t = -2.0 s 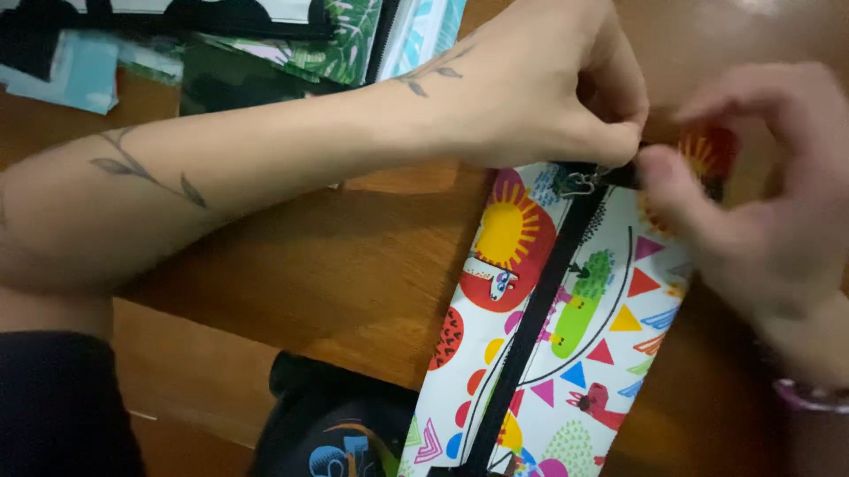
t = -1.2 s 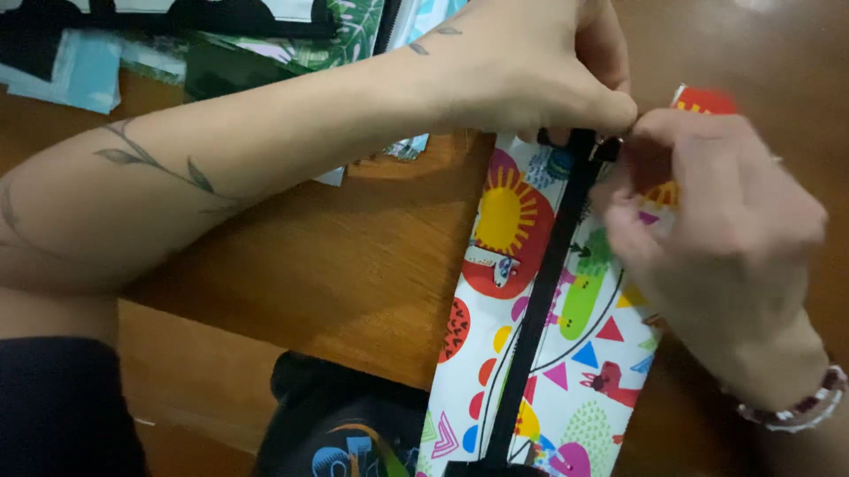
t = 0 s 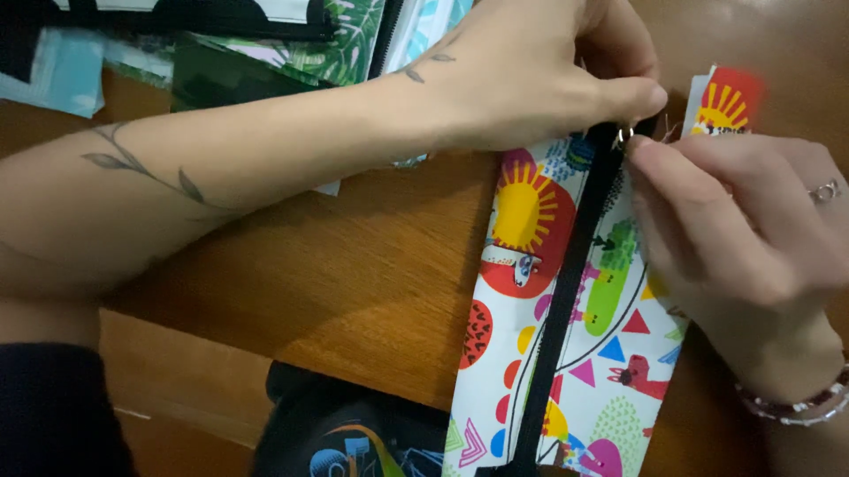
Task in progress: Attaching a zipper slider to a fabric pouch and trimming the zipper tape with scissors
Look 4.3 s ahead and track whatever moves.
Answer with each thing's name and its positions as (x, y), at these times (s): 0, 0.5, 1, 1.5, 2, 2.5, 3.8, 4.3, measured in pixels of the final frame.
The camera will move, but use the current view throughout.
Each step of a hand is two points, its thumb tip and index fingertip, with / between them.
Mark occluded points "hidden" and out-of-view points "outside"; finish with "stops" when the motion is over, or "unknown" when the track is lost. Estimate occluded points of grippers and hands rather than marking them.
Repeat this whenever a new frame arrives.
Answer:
colorful llama-print zipper pouch: (573, 298) (577, 296) (575, 292) (578, 294) (580, 291) (587, 286) stops
metal zipper slider with heart pull: (624, 134) (623, 133) (624, 148) (620, 157) (626, 156) (640, 151) (636, 159) (622, 156)
left hand: (653, 96)/(638, 109) (653, 90)/(633, 101) (669, 111)/(655, 119) (648, 122)/(647, 120) (658, 126)/(661, 118) (641, 166)/(665, 87) (646, 145)/(636, 145) (666, 131)/(642, 139)
right hand: (644, 154)/(640, 145) (644, 143)/(645, 137) (639, 154)/(706, 98) (637, 159)/(737, 138) (643, 162)/(735, 158) (642, 169)/(719, 133) (642, 161)/(750, 158) (635, 160)/(747, 151)

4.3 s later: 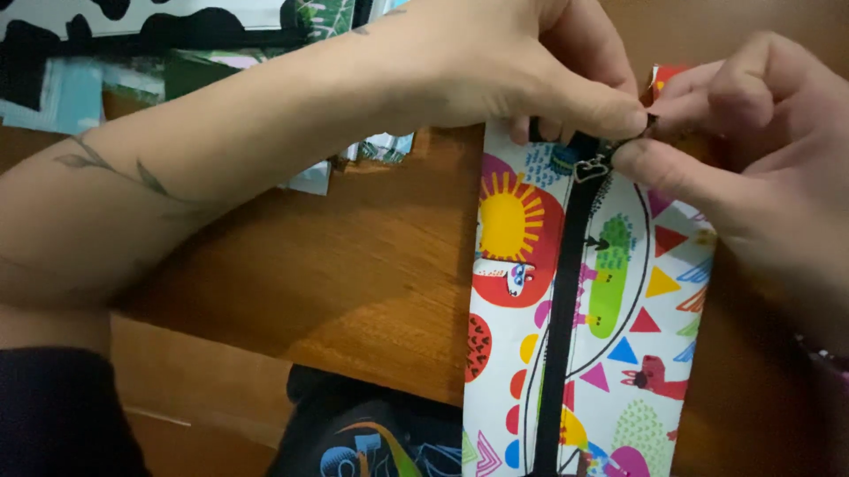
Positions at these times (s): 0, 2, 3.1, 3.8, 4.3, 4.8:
colorful llama-print zipper pouch: (586, 291) (586, 301) (596, 269) (591, 281) (603, 274) (605, 274)
metal zipper slider with heart pull: (600, 156) (622, 131) (616, 114) (606, 123) (616, 129) (614, 134)
left hand: (638, 127)/(620, 137) (638, 91)/(608, 109) (643, 71)/(611, 90) (630, 83)/(603, 101) (648, 83)/(608, 108) (645, 92)/(614, 124)
right hand: (622, 156)/(735, 135) (653, 116)/(653, 103) (653, 132)/(644, 130) (628, 137)/(624, 140) (672, 118)/(671, 113) (662, 133)/(653, 128)

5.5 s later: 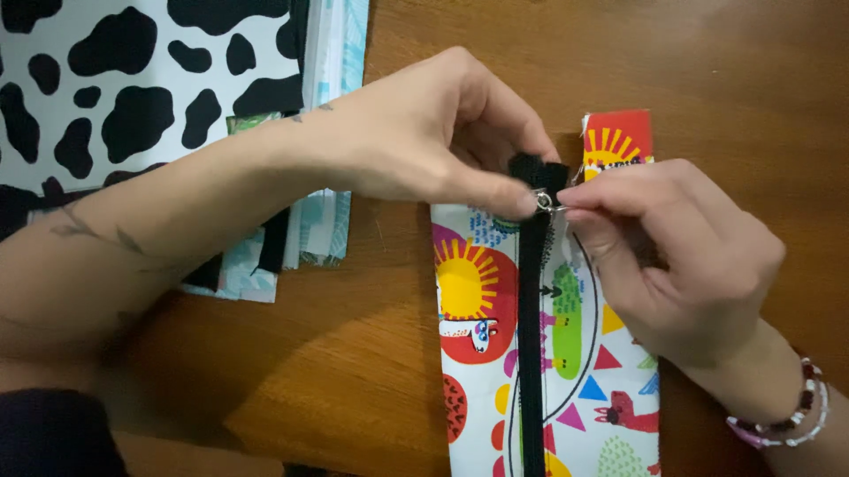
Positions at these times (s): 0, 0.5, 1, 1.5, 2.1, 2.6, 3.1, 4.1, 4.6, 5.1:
colorful llama-print zipper pouch: (548, 334) (548, 337) (547, 337) (551, 340) (547, 334) (590, 386) (568, 387) (544, 372) (528, 331) (520, 313)
metal zipper slider with heart pull: (545, 203) (534, 222) (546, 204) (536, 210) (537, 191) (566, 199) (554, 243) (520, 287) (523, 256) (526, 246)
left hand: (537, 215)/(554, 197) (541, 185)/(533, 195) (541, 238)/(561, 192) (518, 258)/(562, 192) (520, 243)/(564, 167) (589, 350)/(591, 263) outside/(572, 363) (516, 468)/(548, 434) (488, 362)/(510, 319) (511, 230)/(531, 229)
right hand: (580, 201)/(575, 197) (552, 228)/(554, 233) (573, 185)/(574, 185) (553, 185)/(560, 182) (566, 177)/(570, 162) (587, 207)/(608, 193) (567, 247)/(565, 232) (534, 285)/(529, 283) (539, 259)/(537, 254) (547, 269)/(545, 251)

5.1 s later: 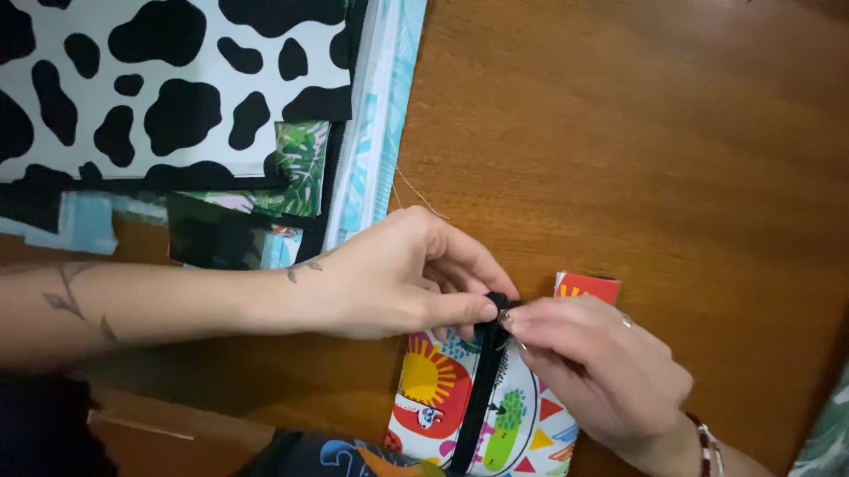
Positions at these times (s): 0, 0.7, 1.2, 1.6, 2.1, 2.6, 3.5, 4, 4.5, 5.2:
metal zipper slider with heart pull: (508, 321) (488, 338) (488, 342) (489, 346) (490, 340) (491, 339) (497, 353) (509, 348) stops
left hand: (497, 313)/(515, 307) (504, 316)/(504, 322) (508, 324)/(507, 329) (505, 330)/(501, 332) (504, 323)/(497, 328) (500, 322)/(490, 325) (520, 342)/(513, 340) (526, 337)/(525, 335) (528, 343)/(538, 333) (524, 333)/(518, 340)
right hand: (521, 344)/(522, 332) (510, 357)/(522, 321) (509, 352)/(524, 346) (507, 357)/(518, 348) (511, 358)/(516, 345) (524, 359)/(520, 350) (517, 361)/(531, 364) (523, 367)/(536, 360) (534, 361)/(535, 355) (528, 364)/(536, 363)

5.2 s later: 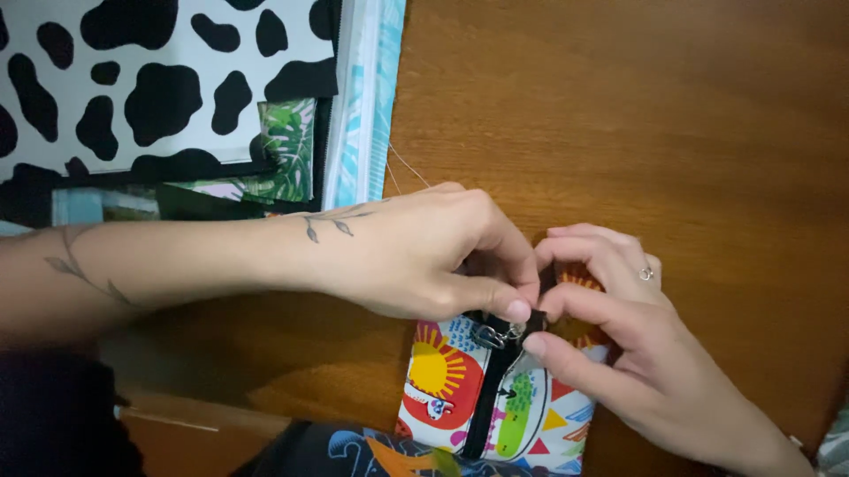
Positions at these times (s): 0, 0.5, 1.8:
left hand: (524, 311)/(518, 319) (534, 314)/(533, 318) (532, 322)/(542, 307)
right hand: (531, 345)/(540, 343) (543, 349)/(533, 317) (534, 345)/(603, 323)

